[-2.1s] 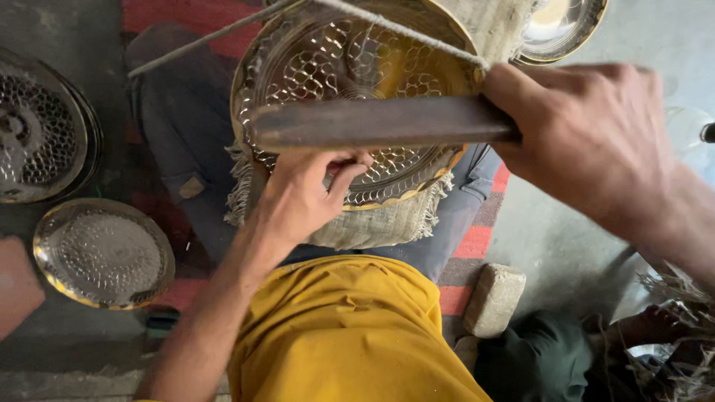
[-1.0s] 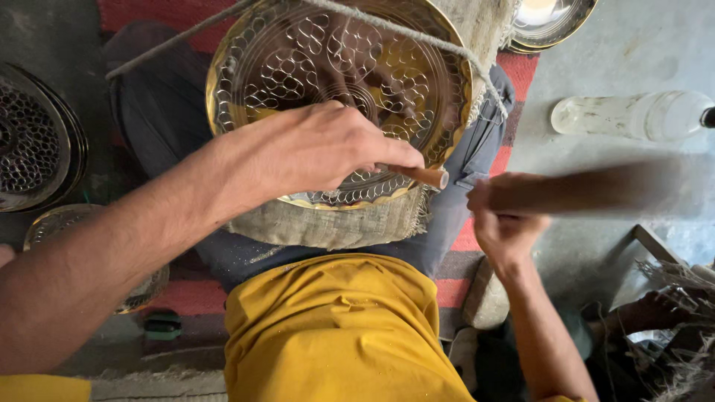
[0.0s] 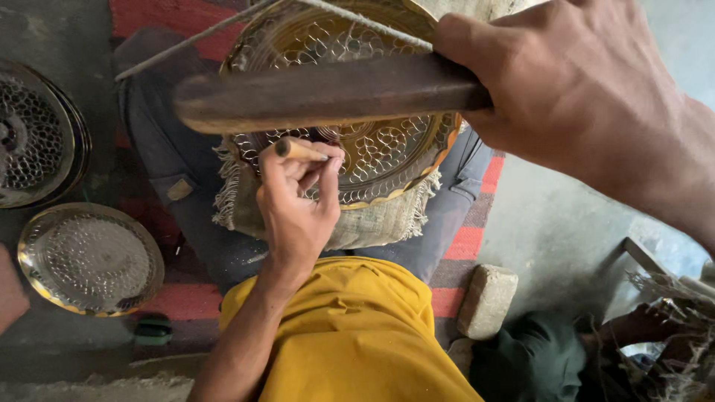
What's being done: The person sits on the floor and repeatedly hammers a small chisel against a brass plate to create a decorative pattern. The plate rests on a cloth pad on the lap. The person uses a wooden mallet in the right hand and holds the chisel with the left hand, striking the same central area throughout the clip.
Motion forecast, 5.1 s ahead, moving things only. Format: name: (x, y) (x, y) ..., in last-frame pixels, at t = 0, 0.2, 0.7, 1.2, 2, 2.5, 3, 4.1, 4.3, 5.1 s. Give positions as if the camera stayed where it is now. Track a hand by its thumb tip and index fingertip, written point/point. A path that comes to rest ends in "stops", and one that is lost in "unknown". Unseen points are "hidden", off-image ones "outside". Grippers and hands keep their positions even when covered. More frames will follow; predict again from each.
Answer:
dark wooden mallet stick: (341, 92) (328, 103) (241, 101) (288, 42) (547, 197) (553, 232) (452, 142) (368, 101) (466, 51) (472, 133)
small wooden-handled chisel: (304, 152) (301, 157) (300, 155) (332, 145) (418, 163) (423, 188) (387, 153) (320, 146) (370, 113) (393, 141)
left hand: (335, 160)/(305, 143) (337, 160)/(308, 153) (338, 161)/(309, 153) (349, 156)/(340, 136) (362, 144)/(424, 143) (365, 152)/(423, 173) (357, 145)/(412, 134) (337, 149)/(324, 141) (371, 141)/(375, 105) (364, 154)/(392, 129)
right hand: (471, 90)/(464, 58) (438, 94)/(428, 52) (400, 90)/(389, 48) (442, 96)/(456, 59) (453, 188)/(468, 186) (464, 193)/(476, 199) (485, 173)/(504, 164) (478, 93)/(480, 69) (488, 123)/(521, 87) (500, 169)/(519, 163)

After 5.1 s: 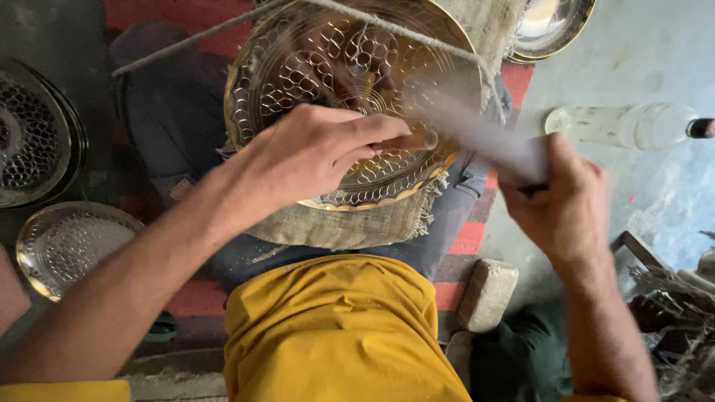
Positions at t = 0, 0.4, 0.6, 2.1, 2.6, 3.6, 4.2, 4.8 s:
dark wooden mallet stick: (480, 132) (454, 132) (486, 105) (594, 77) (566, 199) (463, 218) (470, 170) (402, 103)
small wooden-handled chisel: (402, 142) (393, 148) (388, 137) (151, 81) (411, 129) (418, 197) (413, 159) (351, 131)
left hand: (372, 155)/(401, 130) (364, 158)/(400, 131) (370, 155)/(393, 119) (218, 71)/(125, 55) (382, 146)/(419, 118) (381, 159)/(415, 185) (361, 132)/(415, 141) (353, 146)/(355, 118)
right hand: (509, 169)/(528, 163) (504, 171)/(525, 166) (510, 164)/(538, 155) (481, 131)/(497, 134) (464, 197)/(477, 203) (428, 224)/(447, 228) (468, 215)/(492, 225) (500, 114)/(528, 98)

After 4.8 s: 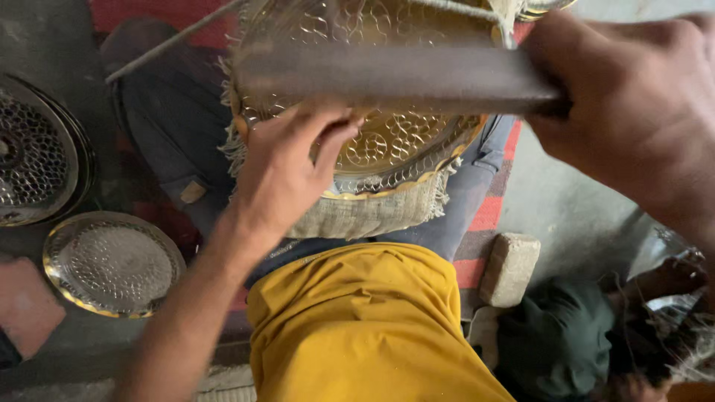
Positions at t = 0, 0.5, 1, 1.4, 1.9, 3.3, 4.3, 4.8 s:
dark wooden mallet stick: (408, 78) (357, 31) (645, 112) (572, 178) (474, 169) (402, 38) (554, 168) (456, 94)
small wooden-handled chisel: (355, 114) (329, 103) (428, 132) (432, 156) (423, 160) (377, 107) (419, 162) (381, 124)
left hand: (359, 130)/(359, 100) (354, 114)/(344, 83) (378, 124)/(430, 110) (365, 125)/(428, 133) (371, 130)/(423, 139) (363, 132)/(371, 96) (354, 139)/(421, 140) (355, 145)/(380, 116)
right hand: (517, 79)/(549, 57) (495, 82)/(532, 39) (517, 158)/(531, 164) (461, 197)/(484, 199) (452, 196)/(477, 203) (483, 120)/(504, 75) (458, 196)/(473, 203) (489, 137)/(505, 124)

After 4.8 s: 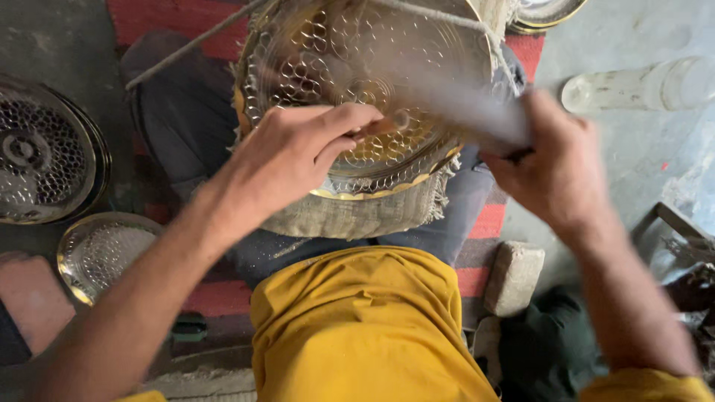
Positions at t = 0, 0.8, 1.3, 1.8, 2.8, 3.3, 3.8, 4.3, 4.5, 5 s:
dark wooden mallet stick: (452, 98) (516, 63) (480, 189) (457, 208) (562, 69) (411, 62) (410, 113) (508, 198) (488, 214) (560, 233)
small wooden-handled chisel: (380, 126) (374, 127) (412, 170) (409, 193) (383, 132) (364, 128) (358, 140) (407, 177) (409, 197) (404, 149)
left hand: (356, 146)/(378, 118) (360, 146)/(372, 108) (352, 151)/(407, 154) (369, 154)/(402, 172) (357, 152)/(382, 118) (350, 151)/(358, 119) (354, 153)/(360, 118) (353, 154)/(417, 161) (361, 171)/(406, 185) (364, 148)/(409, 136)
right hand: (484, 139)/(500, 127) (498, 135)/(531, 112) (451, 208)/(466, 209) (431, 215)/(445, 225) (481, 136)/(498, 140) (493, 123)/(506, 91) (483, 134)/(508, 120) (440, 227)/(456, 226) (437, 243)/(449, 227) (451, 220)/(466, 217)

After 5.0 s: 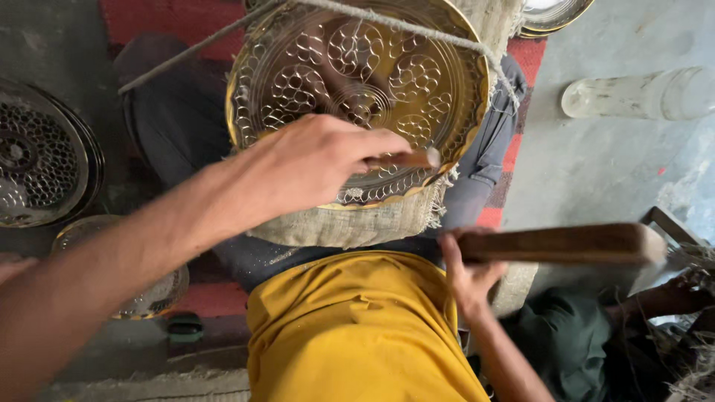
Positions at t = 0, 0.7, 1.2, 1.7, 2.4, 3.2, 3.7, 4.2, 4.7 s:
dark wooden mallet stick: (556, 245) (441, 151) (464, 72) (360, 112) (349, 120) (511, 145) (456, 195) (493, 67) (373, 111)
small wooden-handled chisel: (402, 160) (375, 163) (360, 143) (311, 156) (356, 166) (400, 176) (407, 196) (356, 143) (330, 153)
left hand: (362, 158)/(407, 147) (358, 165)/(391, 143) (347, 166)/(358, 136) (329, 170)/(308, 150) (344, 165)/(335, 136) (350, 180)/(398, 165) (349, 176)/(407, 182) (347, 171)/(355, 135) (334, 172)/(325, 137)
right hand: (449, 228)/(464, 226) (477, 182)/(503, 168) (487, 140)/(509, 110) (467, 107)/(466, 66) (465, 120)/(480, 75) (469, 196)/(483, 196) (441, 233)/(460, 237) (501, 143)/(512, 117) (484, 106)/(499, 84)

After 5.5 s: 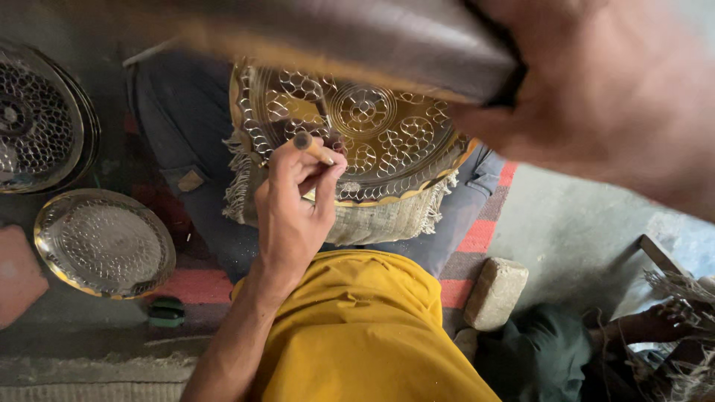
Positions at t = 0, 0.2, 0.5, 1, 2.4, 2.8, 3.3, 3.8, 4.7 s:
dark wooden mallet stick: (335, 33) (329, 97) (410, 126) (481, 205) (322, 60) (325, 96) (475, 69) (500, 221) (367, 36)
small wooden-handled chisel: (317, 151) (326, 146) (359, 155) (407, 188) (323, 146) (320, 153) (380, 149) (416, 202) (329, 150)
left hand: (339, 166)/(316, 137) (344, 168)/(331, 143) (355, 168)/(362, 133) (350, 178)/(405, 176) (343, 168)/(325, 145) (345, 166)/(321, 143) (365, 171)/(378, 143) (367, 179)/(426, 189) (345, 170)/(331, 142)
right hand: (450, 112)/(425, 16) (464, 111)/(482, 84) (498, 151)/(516, 132) (451, 234)/(471, 231) (470, 92)/(461, 51) (468, 93)/(432, 24) (502, 146)/(531, 122) (460, 232)/(468, 240) (472, 93)/(477, 34)

